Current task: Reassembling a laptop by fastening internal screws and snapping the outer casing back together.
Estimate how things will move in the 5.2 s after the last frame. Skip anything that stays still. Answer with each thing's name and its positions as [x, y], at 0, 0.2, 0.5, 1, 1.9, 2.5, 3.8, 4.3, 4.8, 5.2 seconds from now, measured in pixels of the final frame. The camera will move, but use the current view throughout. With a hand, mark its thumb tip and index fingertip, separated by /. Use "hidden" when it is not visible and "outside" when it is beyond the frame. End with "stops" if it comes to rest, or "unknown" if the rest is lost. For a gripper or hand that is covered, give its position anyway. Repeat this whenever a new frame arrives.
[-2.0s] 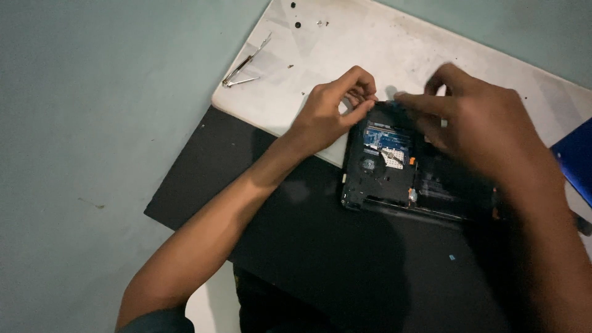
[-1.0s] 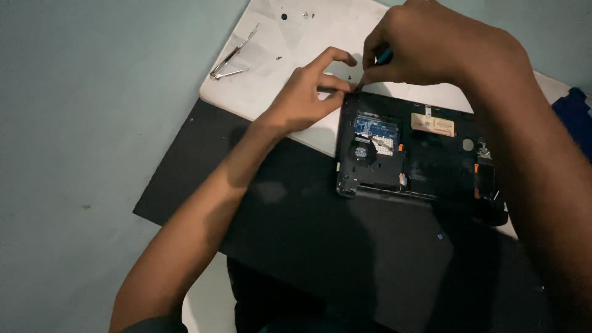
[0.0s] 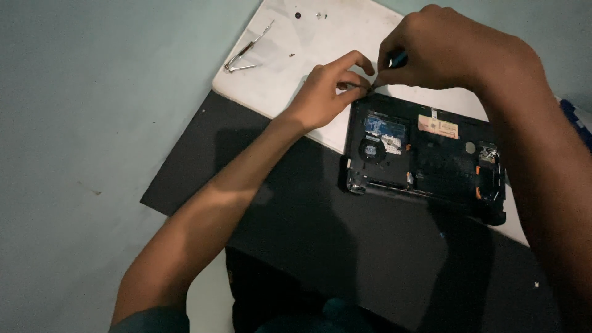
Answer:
blue and black screwdriver: [395, 62] [395, 63] [396, 58] [392, 51] [368, 113] [377, 144] [409, 76] [397, 57] stops
left hand: [364, 90]/[370, 76] [366, 90]/[372, 75] [355, 83]/[367, 66] [362, 104]/[360, 92] [370, 96]/[374, 96] [359, 84]/[378, 87] [363, 90]/[369, 91] [380, 102]/[377, 79] [377, 93]/[369, 89] [363, 65]/[361, 87]
right hand: [381, 81]/[386, 65] [379, 80]/[385, 67] [383, 74]/[391, 53] [382, 60]/[389, 39] [392, 72]/[394, 57] [367, 173]/[364, 132] [413, 91]/[400, 56] [382, 53]/[412, 47] [375, 60]/[391, 43] [383, 58]/[389, 49]

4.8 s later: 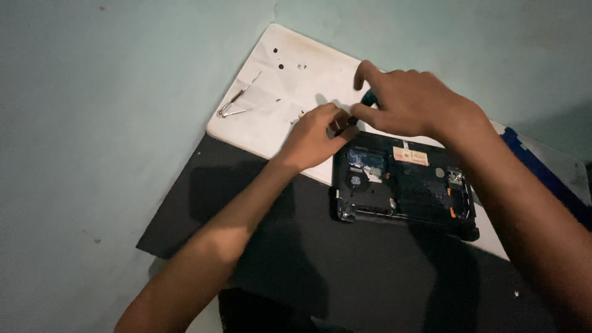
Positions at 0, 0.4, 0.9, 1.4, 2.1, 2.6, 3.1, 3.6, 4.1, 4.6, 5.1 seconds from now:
blue and black screwdriver: [366, 102] [366, 100] [364, 101] [371, 103] [368, 101] [369, 103] [371, 106] [375, 107] [549, 140] [546, 141] [533, 144]
small blue and black laptop: [404, 182] [404, 182] [404, 182] [404, 182] [404, 182] [404, 182] [404, 182] [404, 182] [402, 185] [392, 187] [386, 189]
left hand: [354, 133]/[347, 129] [340, 109]/[340, 128] [339, 108]/[344, 125] [332, 105]/[346, 111] [322, 99]/[329, 99] [331, 122]/[339, 120] [334, 122]/[338, 117] [332, 124]/[337, 120] [357, 112]/[355, 118] [471, 135]/[467, 144] [482, 139]/[474, 149]
right hand: [350, 107]/[361, 92] [356, 105]/[360, 96] [343, 110]/[356, 94] [355, 104]/[385, 107] [361, 111]/[366, 101] [356, 112]/[363, 91] [350, 122]/[372, 101] [357, 120]/[365, 113] [547, 133]/[549, 134] [551, 139]/[543, 134] [532, 144]/[525, 138]

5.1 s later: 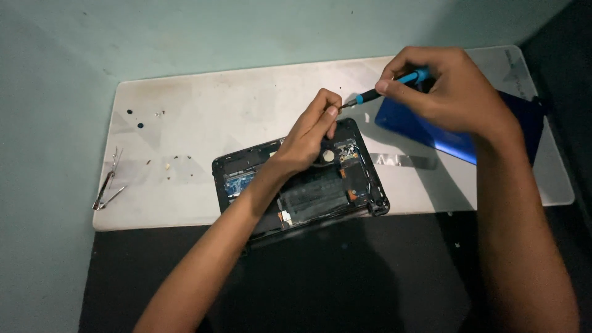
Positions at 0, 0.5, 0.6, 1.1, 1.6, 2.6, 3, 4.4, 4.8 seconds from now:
blue and black screwdriver: [388, 87] [388, 89] [385, 90] [386, 94] [382, 96] [357, 93] [360, 85] [356, 81] [358, 86]
left hand: [334, 107]/[340, 117] [333, 105]/[339, 115] [333, 106]/[337, 115] [343, 111]/[348, 115] [349, 116]/[351, 115] [350, 118]/[341, 125] [354, 113]/[343, 99] [360, 107]/[348, 105] [362, 104]/[359, 102]
right hand: [384, 90]/[380, 83] [382, 93]/[379, 84] [379, 94]/[378, 87] [372, 96]/[374, 92] [364, 101]/[368, 98] [338, 85]/[373, 86] [349, 94]/[355, 63] [342, 97]/[355, 61] [355, 98]/[362, 74]

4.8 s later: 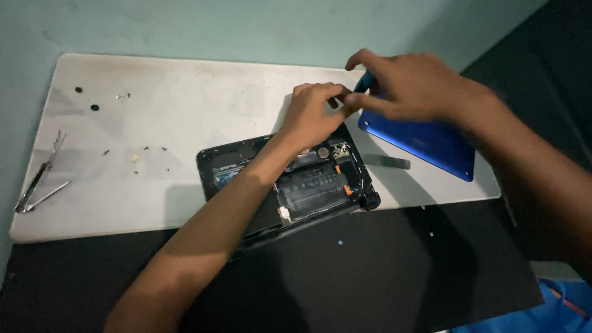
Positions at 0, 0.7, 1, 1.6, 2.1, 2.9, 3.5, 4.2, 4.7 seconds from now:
blue and black screwdriver: [362, 86] [356, 86] [359, 84] [358, 86] [356, 103] [384, 120] [381, 148] stops
small blue and black laptop: [287, 182] [287, 182] [287, 182] [287, 182] [287, 182] [292, 176] [293, 170] [296, 166] [275, 176]
left hand: [359, 105]/[353, 104] [359, 109]/[347, 108] [357, 112]/[349, 108] [353, 112]/[354, 107] [350, 118]/[352, 107] [294, 227]/[272, 174] [250, 216]/[195, 193] [181, 230]/[213, 181] [190, 206]/[203, 167]
right hand: [357, 97]/[360, 78] [353, 100]/[355, 68] [343, 97]/[366, 71] [355, 85]/[364, 81] [353, 105]/[351, 96] [386, 132]/[379, 104] [343, 163]/[358, 151] [383, 183]/[367, 153] [359, 182]/[343, 165]

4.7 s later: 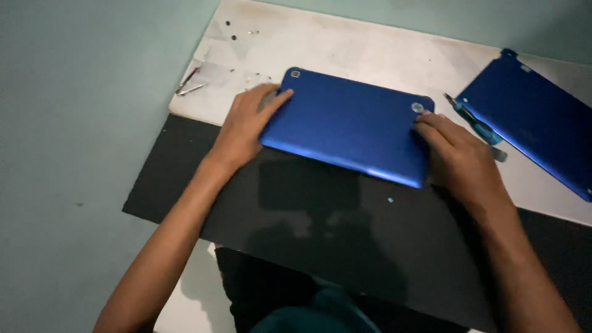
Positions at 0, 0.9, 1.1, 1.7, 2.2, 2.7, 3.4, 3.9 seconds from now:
small blue and black laptop: [348, 126] [349, 126] [346, 125] [343, 132] [350, 113] [346, 116] [345, 116] [347, 122]
left hand: [272, 126]/[290, 92] [257, 94]/[254, 65] [284, 146]/[274, 103] [289, 161]/[281, 119] [289, 160]/[283, 121] [292, 157]/[282, 120] [290, 161]/[264, 96] [295, 163]/[274, 113]
right hand: [430, 150]/[416, 126] [442, 168]/[408, 130] [370, 202]/[370, 137] [412, 139]/[392, 101] [500, 3]/outside [436, 17]/[446, 3] [380, 171]/[376, 140] [375, 178]/[370, 152]

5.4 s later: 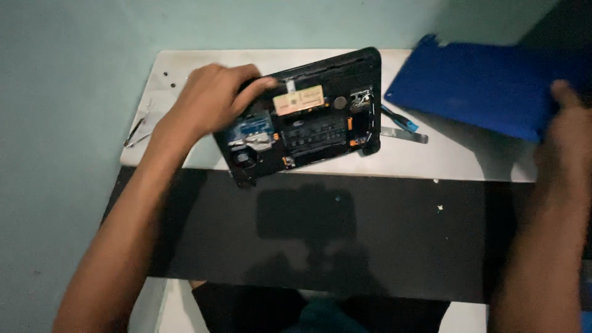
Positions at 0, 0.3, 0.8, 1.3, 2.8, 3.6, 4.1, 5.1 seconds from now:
small blue and black laptop: [301, 118] [297, 120] [276, 126] [299, 150] stops
blue laptop bottom cover: [490, 88] [484, 70] [359, 117] [296, 116] [272, 96] [303, 100] [297, 107] [293, 117]
left hand: [272, 84]/[259, 88] [276, 80]/[278, 88] [261, 69]/[272, 75] [235, 111]/[239, 90] [247, 112]/[251, 97] [247, 89]/[248, 75] [246, 119]/[233, 89] [244, 117]/[240, 95]
right hand: [558, 83]/[570, 89] [570, 76]/[561, 66] [422, 105]/[438, 77] [362, 99]/[371, 77] [307, 183]/[326, 157] [364, 86]/[370, 54] [340, 106]/[363, 70] [331, 107]/[356, 81]

